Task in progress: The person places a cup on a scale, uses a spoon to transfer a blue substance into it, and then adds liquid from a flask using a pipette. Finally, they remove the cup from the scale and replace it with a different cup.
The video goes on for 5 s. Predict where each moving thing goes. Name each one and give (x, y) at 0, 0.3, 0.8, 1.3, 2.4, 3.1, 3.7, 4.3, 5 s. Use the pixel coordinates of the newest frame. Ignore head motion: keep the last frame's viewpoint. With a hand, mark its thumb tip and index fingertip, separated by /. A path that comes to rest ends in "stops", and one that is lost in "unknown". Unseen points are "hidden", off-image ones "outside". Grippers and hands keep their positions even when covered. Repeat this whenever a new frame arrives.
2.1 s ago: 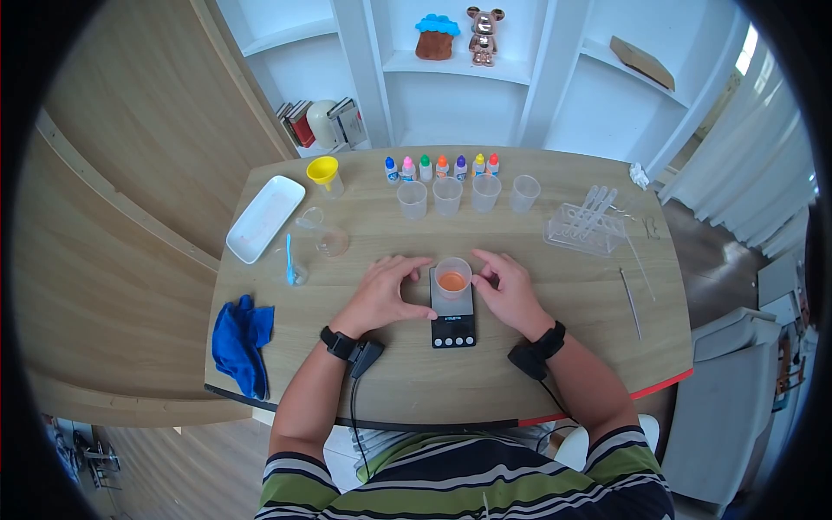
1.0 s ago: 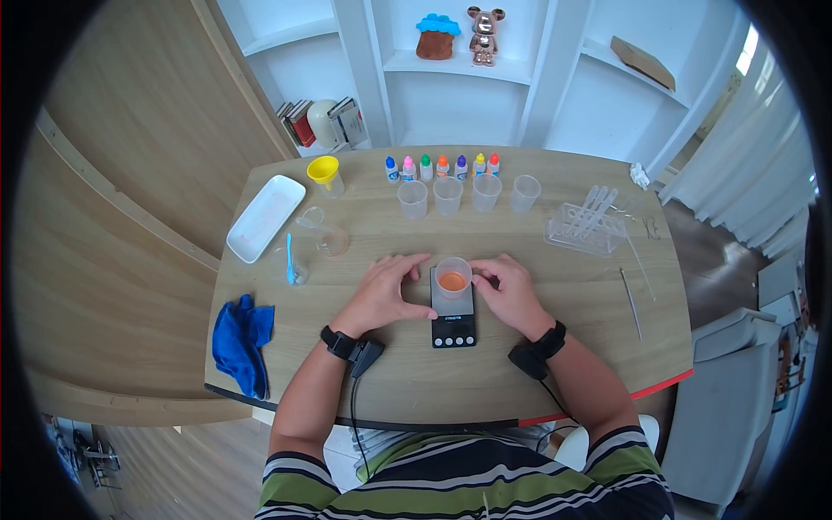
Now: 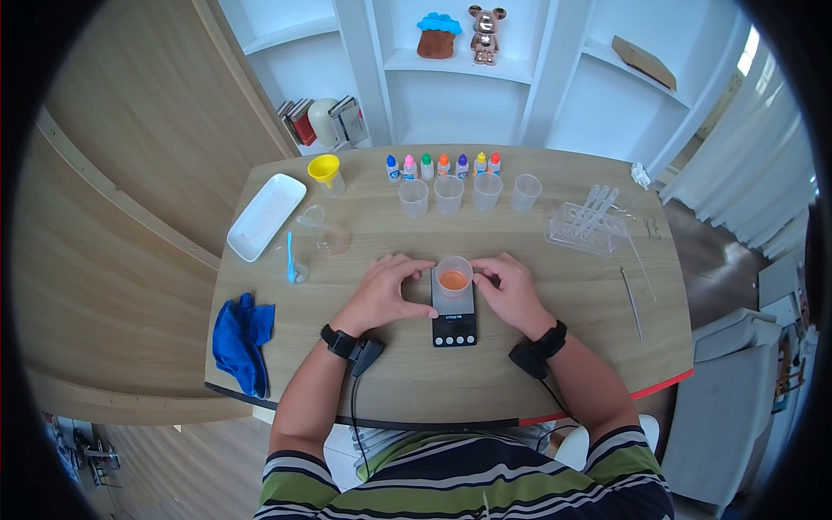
clear plastic cup with orange liquid: (454, 276) (454, 276) (448, 276) (443, 275) (367, 214) stops
clear plastic cup: (415, 198) (415, 198) (415, 198) (415, 198) (415, 198) (414, 199) (413, 217) (447, 276) (443, 277)
left hand: (434, 316)/(433, 264) (433, 317)/(431, 263) (445, 312)/(435, 250) (460, 295)/(447, 260) (388, 218)/(347, 196) (420, 223)/(396, 173) (425, 221)/(403, 173) (462, 299)/(450, 229) (432, 315)/(435, 266)

